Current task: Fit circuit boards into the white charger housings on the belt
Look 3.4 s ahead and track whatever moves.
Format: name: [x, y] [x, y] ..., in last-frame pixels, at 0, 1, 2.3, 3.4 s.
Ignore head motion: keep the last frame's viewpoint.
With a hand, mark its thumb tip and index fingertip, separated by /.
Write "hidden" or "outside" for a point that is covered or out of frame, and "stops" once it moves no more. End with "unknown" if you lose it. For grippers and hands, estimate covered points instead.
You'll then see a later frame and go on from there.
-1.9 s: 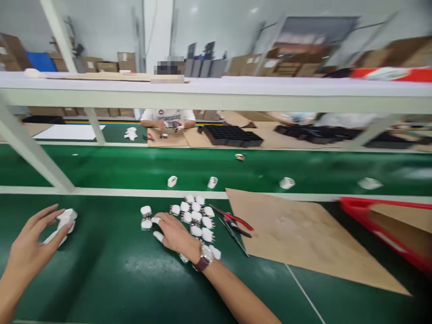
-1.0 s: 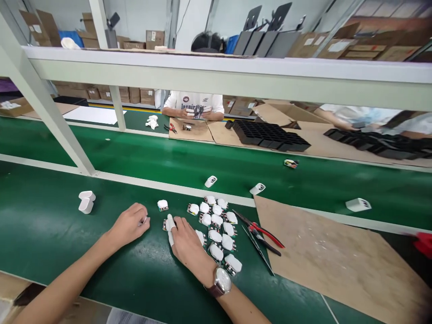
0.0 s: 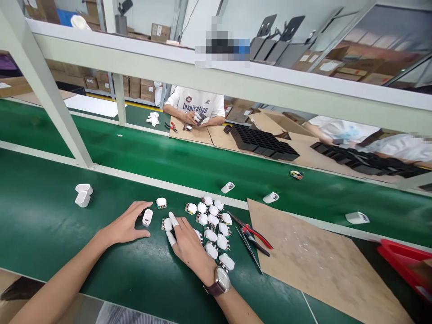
white charger housing: [147, 217] [151, 228] [154, 228] [157, 227]
circuit board with white cap: [167, 224] [158, 227] [155, 224] hidden
left hand: [148, 231]/[152, 203] [148, 232]/[151, 225] [155, 233]/[160, 223] [156, 235]/[163, 226]
right hand: [172, 230]/[167, 219] [167, 235]/[166, 221] [167, 239]/[162, 219] [159, 236]/[154, 228]

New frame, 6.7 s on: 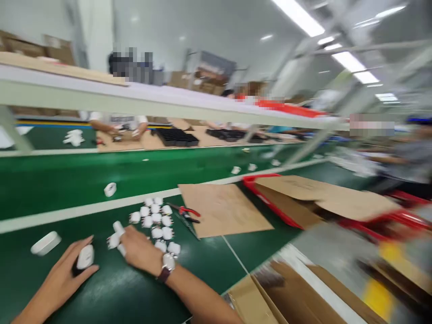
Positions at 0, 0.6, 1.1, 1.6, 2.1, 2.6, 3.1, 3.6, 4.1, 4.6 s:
white charger housing: [85, 257] [55, 280] [41, 291] [47, 284] [46, 282] [45, 288] [28, 210] [42, 211] stops
white charger housing: [46, 243] [46, 243] [46, 243] [46, 243] [46, 243] [46, 243] [46, 243] [39, 254] [97, 256] [96, 260]
circuit board with white cap: [114, 240] [93, 263] [94, 264] hidden hidden hidden hidden hidden hidden hidden
circuit board with white cap: [135, 218] [135, 218] [135, 218] [135, 218] [135, 218] [135, 218] [135, 218] [135, 218] [119, 238] [105, 255]
left hand: [92, 265]/[92, 240] [84, 276]/[85, 245] [84, 277]/[87, 248] [85, 278]/[86, 246] [83, 281]/[86, 246] [94, 268]/[93, 266] [58, 205]/[55, 208] [54, 253]/[55, 232] [102, 272]/[99, 238] [95, 268]/[94, 240]
right hand: [120, 248]/[112, 239] [103, 265]/[92, 256] [104, 269]/[97, 271] [89, 278]/[82, 271] [90, 271]/[81, 267] unknown

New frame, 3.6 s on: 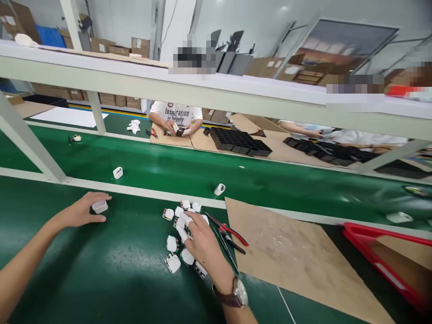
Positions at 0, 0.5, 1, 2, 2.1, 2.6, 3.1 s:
white charger housing: [100, 206] [134, 227] [133, 231] [136, 233] [134, 231] [132, 229] [123, 171]
circuit board with white cap: [168, 214] [154, 222] [141, 231] hidden hidden hidden hidden
left hand: [108, 211]/[112, 195] [136, 243]/[139, 215] [131, 237]/[136, 214] [131, 241]/[137, 220] [130, 239]/[136, 227] [131, 233]/[133, 234] [128, 172]/[126, 169]
right hand: [187, 230]/[178, 222] [161, 229]/[154, 226] [141, 239]/[137, 220] [136, 243]/[133, 236] [139, 239]/[135, 233] [157, 241]/[154, 234] [189, 216]/[188, 202]

